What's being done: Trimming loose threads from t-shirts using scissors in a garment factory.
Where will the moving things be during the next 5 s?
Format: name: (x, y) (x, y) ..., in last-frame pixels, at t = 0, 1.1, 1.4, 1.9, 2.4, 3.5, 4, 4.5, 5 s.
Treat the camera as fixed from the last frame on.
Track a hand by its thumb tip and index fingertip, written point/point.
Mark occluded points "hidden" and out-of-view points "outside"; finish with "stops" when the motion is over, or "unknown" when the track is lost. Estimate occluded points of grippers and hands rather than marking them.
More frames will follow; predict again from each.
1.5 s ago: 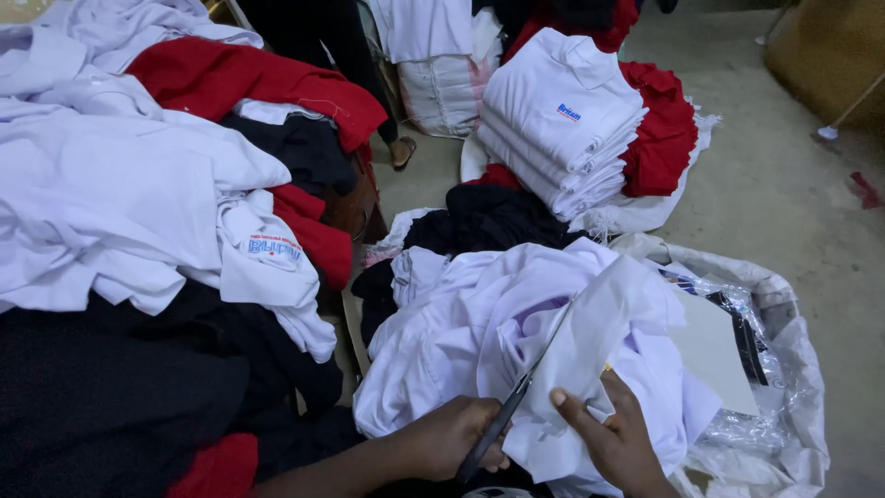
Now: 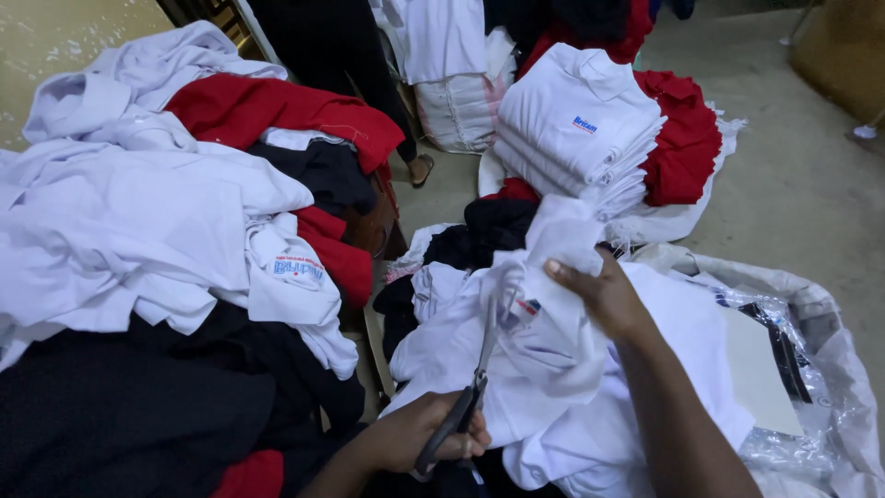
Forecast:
black-handled scissors: (478, 379) (478, 410) (490, 398) (491, 394) (464, 420) (501, 424) (501, 414) (490, 401) (483, 400)
white polo shirt with logo: (532, 339) (525, 325) (531, 328) (536, 320) (545, 326) (543, 329) (550, 327) (547, 326) (543, 325)
white embroidery backing piece: (567, 249) (602, 334) (579, 365) (587, 380) (610, 377) (595, 403) (580, 422) (576, 438) (571, 457)
left hand: (476, 447)/(482, 438) (448, 466)/(442, 443) (456, 442)/(456, 434) (423, 425)/(436, 412) (436, 462)/(427, 450) (453, 465)/(455, 457) (446, 457)/(452, 445) (427, 439)/(442, 417) (413, 425)/(434, 408)
right hand: (548, 267)/(552, 268) (583, 340)/(582, 322) (553, 377)/(560, 343) (593, 374)/(580, 360) (591, 381)/(605, 380) (570, 427)/(576, 383) (553, 461)/(591, 415) unknown

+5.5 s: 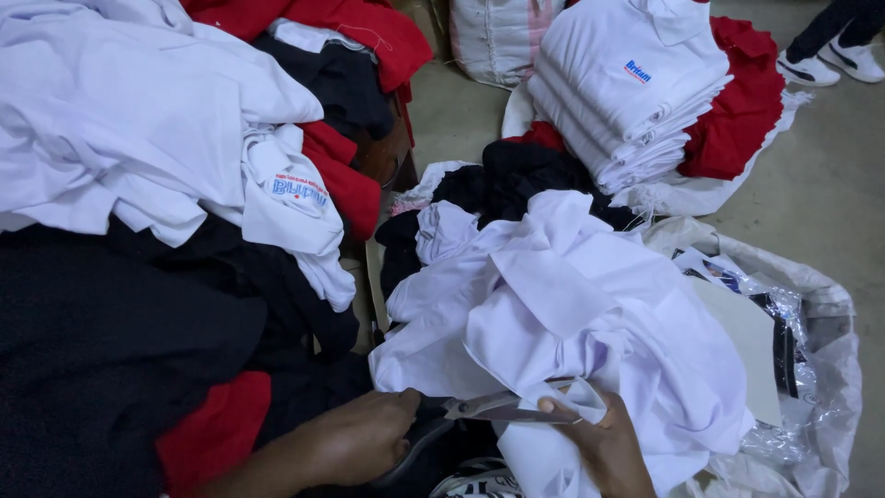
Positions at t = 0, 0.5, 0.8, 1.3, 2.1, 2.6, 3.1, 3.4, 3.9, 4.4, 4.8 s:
black-handled scissors: (462, 408) (490, 411) (493, 265) (431, 23) (446, 93) (450, 210) (510, 261) (623, 324) (478, 256) (453, 224) (435, 209)
white polo shirt with logo: (553, 302) (562, 300) (574, 296) (532, 237) (469, 199) (464, 217) stops
white embroidery backing piece: (550, 440) (551, 444) (576, 447) (695, 435) (621, 387) (772, 356) (711, 317) (711, 317) (711, 317) (711, 317) hidden
white polo shirt with logo: hidden hidden hidden hidden (568, 330) (568, 330) (568, 330) (568, 330) (567, 320) (565, 309) (547, 316)
left hand: (401, 438)/(413, 423) (429, 439)/(429, 439) (519, 346)/(490, 293) (460, 73)/(442, 62) (442, 129)/(433, 109) (476, 248)/(465, 255) (532, 313)/(530, 325) (637, 392)/(621, 396) (536, 354)/(518, 341) (518, 295)/(511, 272) (506, 265)/(490, 260)
right hand: (544, 404)/(550, 404) (544, 426)/(546, 415) (569, 422)/(562, 420) (677, 398)/(663, 407) (639, 337)/(611, 335) (823, 357)/(814, 373) (751, 319)/(736, 328) (733, 400)/(716, 391) (556, 352)/(547, 345) (569, 370)/(559, 361) (610, 280)/(620, 313)

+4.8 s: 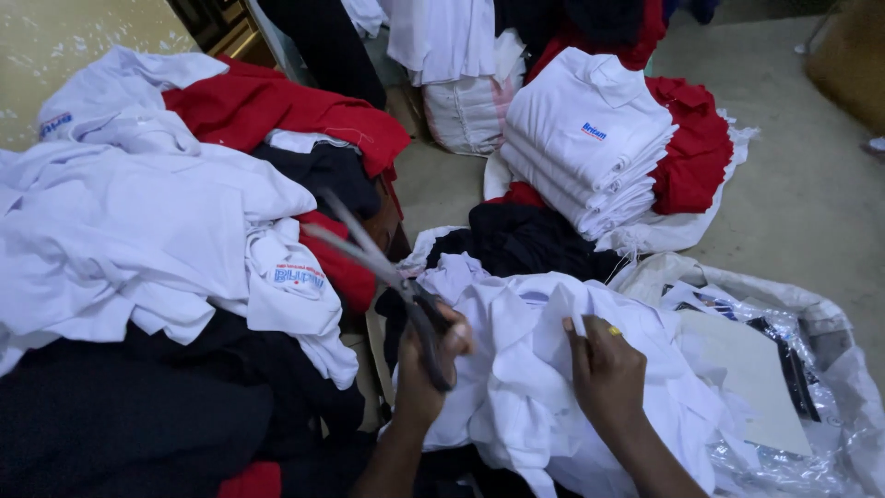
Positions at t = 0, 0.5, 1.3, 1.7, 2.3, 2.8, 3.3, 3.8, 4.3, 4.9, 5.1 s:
black-handled scissors: (402, 284) (493, 306) (465, 298) (549, 348) (519, 431) (526, 434) (536, 427) (544, 399) (533, 388) (491, 419) (492, 415)
white polo shirt with logo: (532, 367) (537, 345) (517, 351) (514, 340) (520, 354) (509, 350) (504, 351) (502, 346) (505, 341) (519, 341) (518, 341)
white embroidery backing piece: hidden (585, 307) (533, 328) (570, 365) (615, 302) (601, 317) (599, 324) (585, 342) (576, 365) (619, 393) (600, 389)
left hand: (470, 325)/(457, 322) (510, 345)/(505, 327) (510, 343)/(486, 328) (546, 372)/(533, 366) (494, 483)/(493, 480) outside (527, 491)/outside (541, 457)/(538, 460) (518, 444)/(516, 448) (441, 454)/(449, 436) (447, 463)/(453, 445)
right hand: (567, 325)/(582, 355) (602, 272)/(586, 270) (540, 355)/(536, 363) (586, 367)/(579, 368) (613, 313)/(597, 322) (600, 320)/(586, 339) (590, 342)/(595, 374) (572, 368)/(577, 389) (569, 366)/(555, 359) (635, 369)/(617, 371) (610, 372)/(595, 353)

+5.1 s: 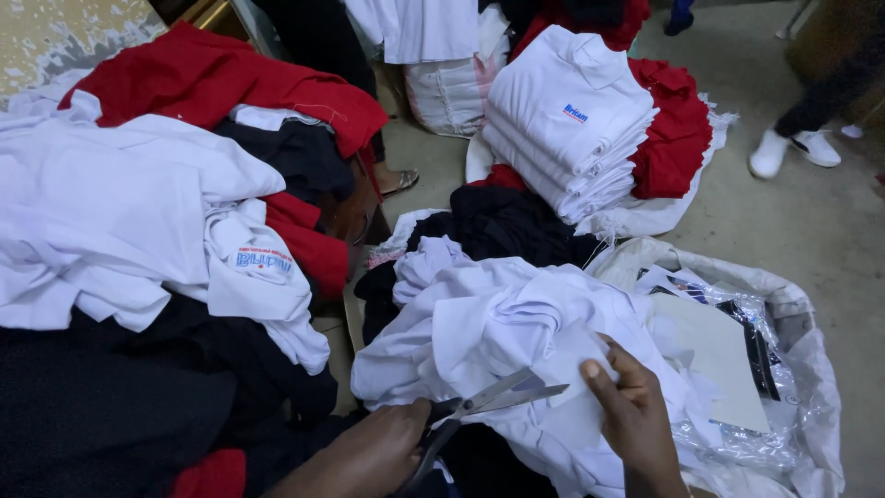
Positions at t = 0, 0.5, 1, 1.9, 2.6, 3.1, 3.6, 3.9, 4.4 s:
black-handled scissors: (466, 405) (473, 409) (467, 406) (450, 439) (460, 418) (438, 441) (469, 313) (433, 189) (410, 188)
white polo shirt with logo: (495, 329) (487, 328) (498, 328) (484, 337) (485, 334) (475, 334) (489, 342) (475, 275) (422, 247)
white embroidery backing piece: (574, 380) (548, 392) (556, 421) (546, 380) (525, 426) (488, 439) (510, 465) (580, 450) (689, 393)
left hand: (419, 454)/(425, 436) (426, 460)/(428, 444) (394, 420)/(408, 413) (398, 493)/(403, 485) (401, 458)/(414, 440) outside/(400, 497) (478, 365)/(446, 330) (425, 206)/(418, 200) (403, 197)/(386, 192)
right hand: (584, 364)/(571, 344) (559, 392)/(548, 384) (551, 390)/(556, 400) (518, 414)/(517, 397) (531, 441)/(524, 398) (470, 443)/(473, 429) (513, 450)/(515, 451) (590, 432)/(575, 426) (713, 377)/(709, 390)

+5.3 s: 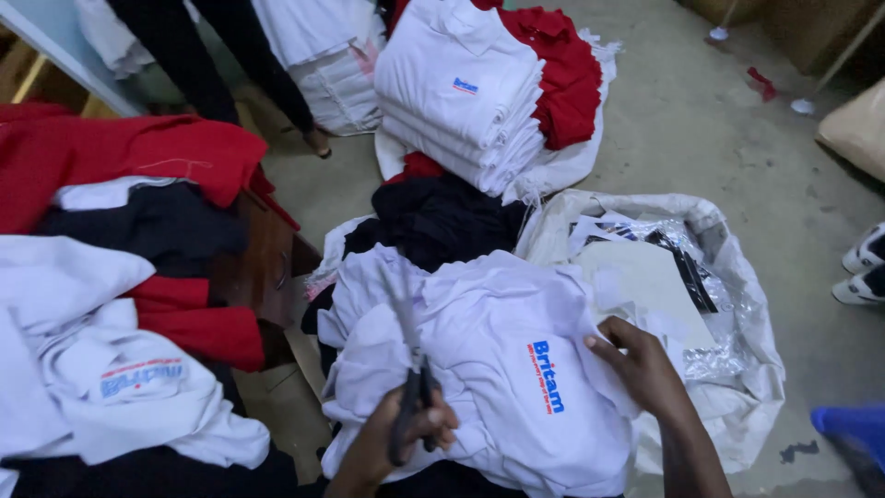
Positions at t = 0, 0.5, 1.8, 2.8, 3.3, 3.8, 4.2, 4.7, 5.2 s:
black-handled scissors: (416, 357) (381, 380) (314, 317) (442, 350) (357, 351) (373, 331) (428, 352) (413, 367) outside
white polo shirt with logo: (498, 367) (473, 430) (445, 423) (434, 429) (425, 446) (400, 450) (402, 442) (421, 441) (426, 441)
white embroidery backing piece: hidden hidden hidden (464, 322) (452, 365) (460, 378) (468, 415) (489, 408) (528, 383)
left hand: (438, 408)/(438, 401) (439, 441)/(430, 423) (371, 349)/(348, 351) (490, 400)/(468, 383) (415, 418)/(394, 398) (430, 383)/(408, 370) (464, 419)/(450, 403) (447, 429)/(451, 418) outside
right hand: (583, 342)/(597, 348) (500, 427)/(486, 435) (494, 353)/(478, 327) (483, 303)/(483, 314) (464, 321)/(462, 302) (476, 351)/(492, 320) (461, 413)/(468, 419) (479, 406)/(507, 426) (540, 366)/(523, 379)

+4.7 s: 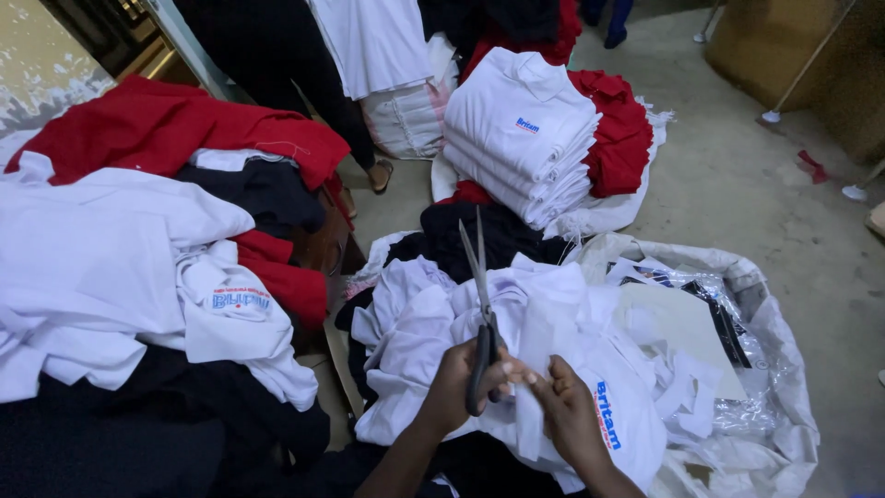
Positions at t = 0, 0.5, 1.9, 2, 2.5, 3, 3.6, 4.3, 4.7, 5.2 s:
black-handled scissors: (487, 314) (491, 492) (507, 419) (511, 404) (499, 364) (488, 406) (509, 410) (490, 407) (465, 433) (489, 442)
white polo shirt with logo: (505, 346) (505, 351) (486, 353) (487, 350) (493, 344) (507, 339) (511, 341) (507, 339) (513, 344) (504, 344)
white embroidery backing piece: (542, 367) (578, 353) (541, 347) (545, 349) (531, 359) (550, 382) (583, 375) (599, 413) (616, 394) (602, 400)
left hand: (512, 365)/(512, 364) outside (501, 496)/(500, 497) (512, 479)/(492, 486) (489, 429)/(487, 431) (429, 445)/(440, 418) (475, 461)/(471, 439) (423, 436)/(439, 419) (413, 472)/(417, 450) (442, 485)/(441, 478)
right hand: (529, 371)/(553, 393) (590, 339)/(573, 350) (539, 373)/(541, 381) (537, 378)/(539, 385) (528, 374)/(527, 384) (550, 356)/(532, 349) (579, 381)/(566, 346) (585, 411)/(568, 386) (593, 389)/(606, 420) (568, 423)/(568, 419)

